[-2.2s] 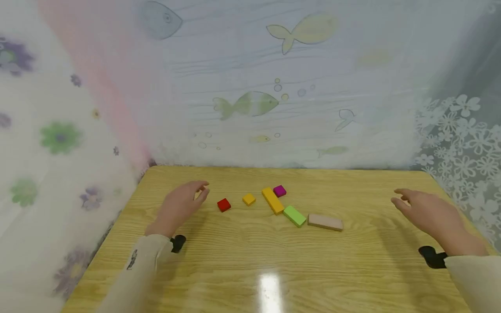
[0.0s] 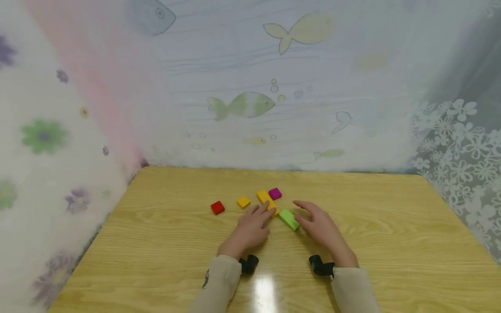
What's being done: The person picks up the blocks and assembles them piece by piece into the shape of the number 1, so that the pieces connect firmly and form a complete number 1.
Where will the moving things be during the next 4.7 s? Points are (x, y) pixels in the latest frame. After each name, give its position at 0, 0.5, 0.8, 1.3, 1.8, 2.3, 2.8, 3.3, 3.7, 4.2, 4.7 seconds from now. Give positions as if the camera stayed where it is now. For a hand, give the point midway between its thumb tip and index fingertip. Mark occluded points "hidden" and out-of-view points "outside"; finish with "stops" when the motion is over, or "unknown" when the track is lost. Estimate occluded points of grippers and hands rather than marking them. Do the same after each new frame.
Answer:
long yellow-orange block: (268, 203) (265, 209) (265, 209) (264, 212) (262, 215) (266, 220) (272, 229) (271, 234) (272, 238) stops
light green block: (289, 219) (290, 221) (290, 221) (293, 223) (295, 215) (297, 211) (299, 211) (299, 211) (298, 209) (293, 212) (291, 213)
left hand: (269, 216) (273, 220) (272, 221) (273, 222) (263, 229) (259, 224) (259, 231) (258, 235) (260, 239) stops
right hand: (292, 209) (282, 221) (283, 221) (286, 221) (289, 211) (291, 206) (292, 209) (290, 206) (289, 203) stops

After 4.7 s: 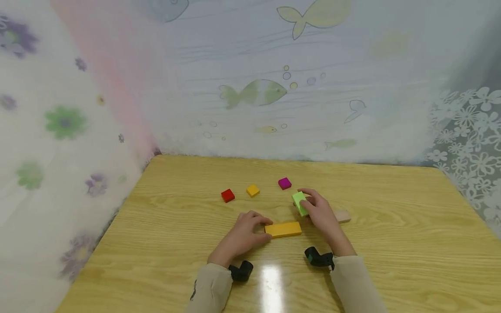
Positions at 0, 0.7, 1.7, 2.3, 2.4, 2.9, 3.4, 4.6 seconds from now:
long yellow-orange block: (283, 230) (280, 237) (282, 242) (281, 242) (282, 243) (283, 246) (282, 249) (282, 251)
light green block: (301, 203) (288, 209) (282, 221) (281, 222) (281, 223) (281, 227) (281, 230) (281, 232)
left hand: (270, 229) (268, 236) (268, 242) (269, 241) (268, 242) (268, 245) (270, 248) (269, 250)
right hand: (298, 193) (286, 200) (278, 213) (278, 215) (278, 217) (278, 220) (278, 221) (280, 224)

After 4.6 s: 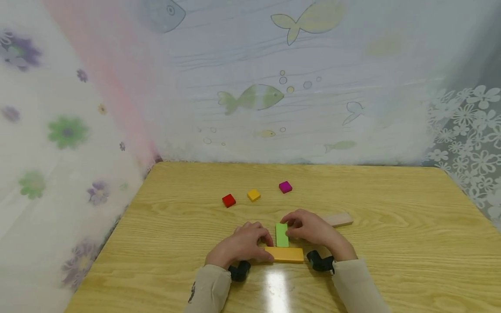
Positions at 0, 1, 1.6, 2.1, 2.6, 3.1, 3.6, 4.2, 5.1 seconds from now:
long natural wood block: (336, 220) (336, 220) (336, 220) (336, 220) (336, 220) (334, 218) (334, 220) (334, 216) (324, 216)
right hand: (281, 228) (289, 217) (305, 205) (311, 207) (319, 208) (324, 214) (326, 214) (326, 201) (318, 201)

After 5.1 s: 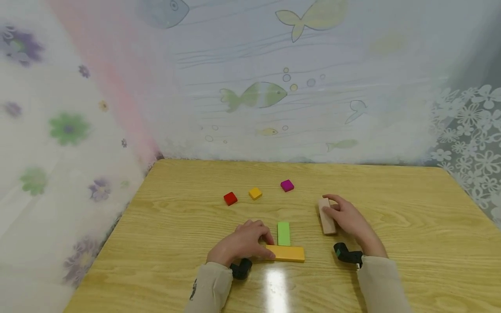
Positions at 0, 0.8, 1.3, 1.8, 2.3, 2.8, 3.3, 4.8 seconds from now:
long natural wood block: (326, 216) (312, 216) (307, 212) (303, 208) (299, 204) (294, 205) (290, 206) (284, 209)
right hand: (320, 200) (307, 201) (305, 198) (301, 195) (297, 193) (293, 194) (289, 195) (284, 200)

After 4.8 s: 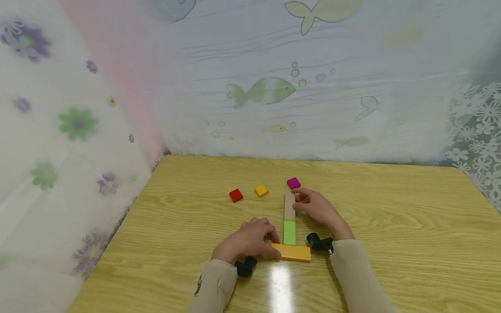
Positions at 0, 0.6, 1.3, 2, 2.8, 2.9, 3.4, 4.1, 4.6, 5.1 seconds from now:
right hand: (290, 198) (289, 198) (289, 200) (289, 197) (301, 188) (301, 187) (301, 184) (298, 181) (296, 181) (293, 182)

